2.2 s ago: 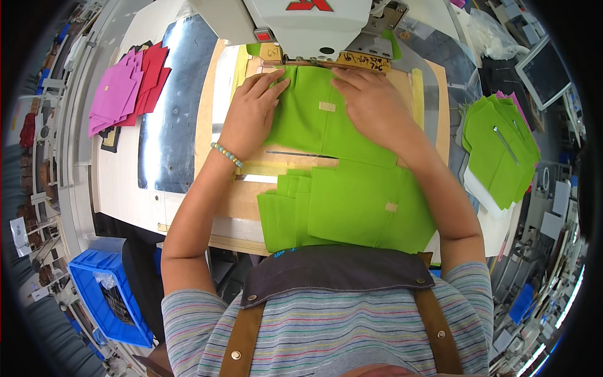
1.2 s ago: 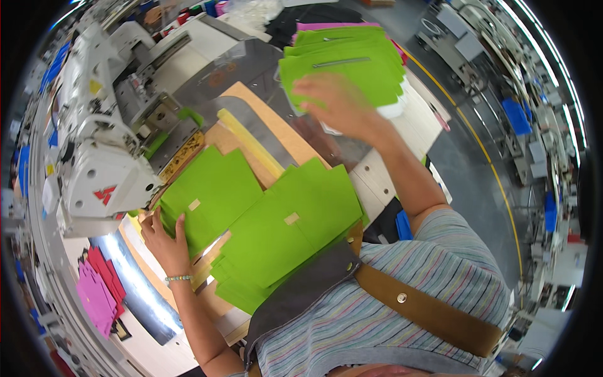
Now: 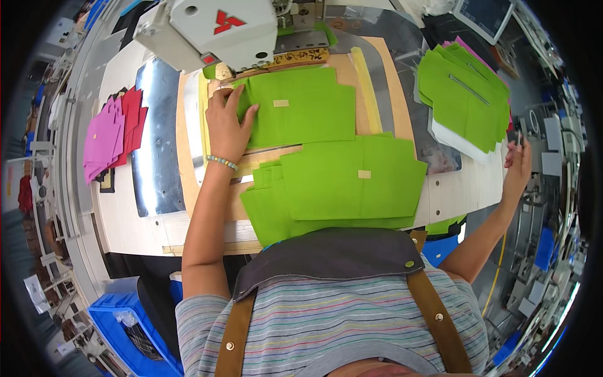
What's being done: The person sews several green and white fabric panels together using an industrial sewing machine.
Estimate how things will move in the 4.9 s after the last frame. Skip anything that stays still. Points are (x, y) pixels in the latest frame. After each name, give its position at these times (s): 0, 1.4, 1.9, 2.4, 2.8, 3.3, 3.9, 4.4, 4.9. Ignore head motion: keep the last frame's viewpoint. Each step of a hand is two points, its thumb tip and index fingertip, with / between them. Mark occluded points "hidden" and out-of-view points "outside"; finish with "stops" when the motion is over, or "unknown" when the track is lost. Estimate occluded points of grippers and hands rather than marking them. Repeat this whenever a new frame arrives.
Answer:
green and white sewn fabric panel: (292, 106) (272, 132) (271, 134) (267, 134) (257, 136) (260, 130) (251, 136) (271, 183) (266, 194)
small thread snips: (518, 141) hidden hidden (275, 113) (260, 122) (304, 112) (299, 98) (271, 107) (251, 114)
left hand: (251, 107)/(239, 88) (237, 148)/(224, 128) (245, 148)/(227, 127) (240, 143)/(230, 136) (215, 126)/(224, 117) (196, 140)/(199, 143) (198, 133)/(210, 127) (223, 235)/(230, 226) (252, 247)/(260, 237)
right hand: (516, 145)/(514, 134) (282, 98)/(271, 86) (266, 102)/(258, 91) (284, 112)/(280, 95) (270, 124)/(270, 114) (308, 104)/(306, 95) (304, 93)/(303, 81) (323, 81)/(321, 70) (264, 106)/(258, 96)

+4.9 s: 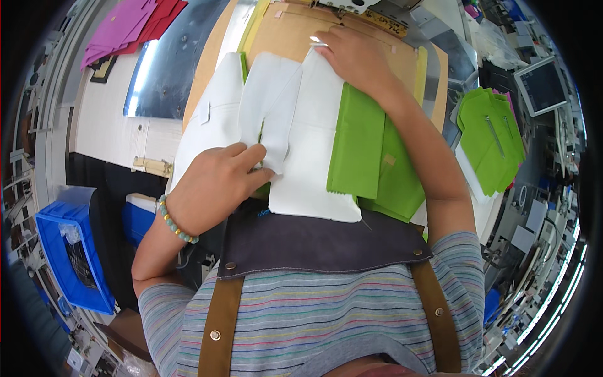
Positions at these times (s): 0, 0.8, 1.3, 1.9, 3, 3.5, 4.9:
green and white sewn fabric panel: (287, 132) (276, 131) (268, 126) (267, 114) (249, 94) (247, 94) (246, 99)
small thread snips: (321, 43) (306, 79) (294, 109) (280, 104) (249, 68) (251, 68) (235, 77)
left hand: (250, 185)/(265, 176) (248, 186)/(268, 170) (251, 177)/(257, 173) (252, 117)/(236, 108) (224, 82)/(233, 81) (224, 85)/(232, 85) (214, 86)/(228, 96)
right hand: (322, 48)/(319, 36) (321, 44)/(317, 31) (285, 118)/(277, 101) (274, 115)/(269, 98) (240, 79)/(243, 62) (242, 79)/(244, 63) (236, 86)/(239, 70)

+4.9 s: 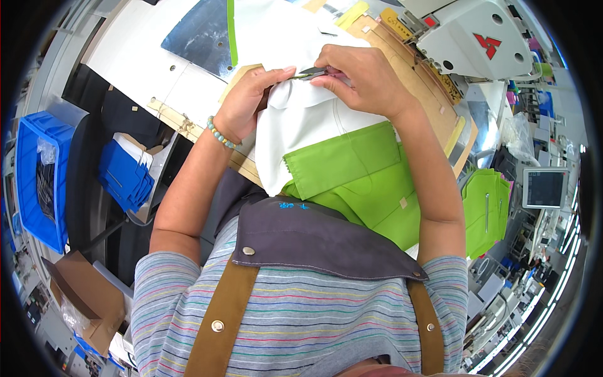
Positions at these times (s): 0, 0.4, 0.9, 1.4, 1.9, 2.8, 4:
green and white sewn fabric panel: (316, 99) (312, 99) (313, 100) (314, 103) (315, 102) (314, 108) (315, 112)
small thread snips: (317, 73) (314, 75) (324, 70) (314, 75) (323, 73) (308, 78) (305, 82)
left hand: (290, 69)/(297, 86) (289, 67)/(297, 81) (284, 68)/(290, 81) (286, 70)/(288, 86) (288, 79)/(295, 82) (290, 92)/(286, 90) (295, 95)/(288, 93)
right hand: (314, 82)/(323, 68) (313, 83)/(325, 74) (315, 81)/(323, 69) (307, 83)/(321, 72) (310, 84)/(320, 74) (301, 88)/(311, 75) (302, 92)/(309, 81)

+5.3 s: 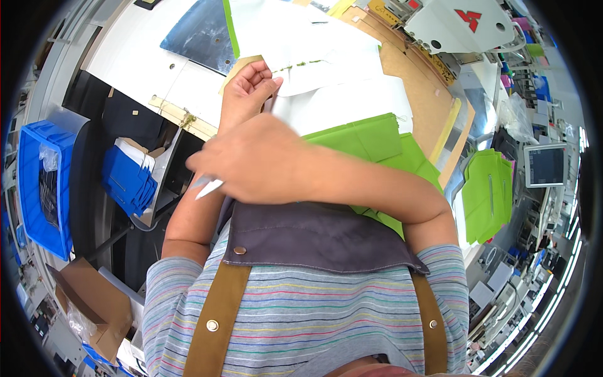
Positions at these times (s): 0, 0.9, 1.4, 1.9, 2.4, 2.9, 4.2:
green and white sewn fabric panel: (325, 87) (308, 87) (301, 91) (303, 95) stops
small thread snips: (210, 186) (383, 47) (299, 63) (296, 68) (303, 78) (317, 65) (312, 67)
left hand: (279, 78)/(275, 69) (269, 68)/(274, 68) (274, 68)/(280, 69) (275, 71)/(279, 74) (271, 71)/(276, 71) stops
right hand: (219, 181)/(207, 168) (358, 46)/(369, 37) (295, 75)/(310, 63) (291, 77)/(308, 67) (296, 87)/(316, 79) (312, 73)/(328, 63) (302, 78)/(321, 68)

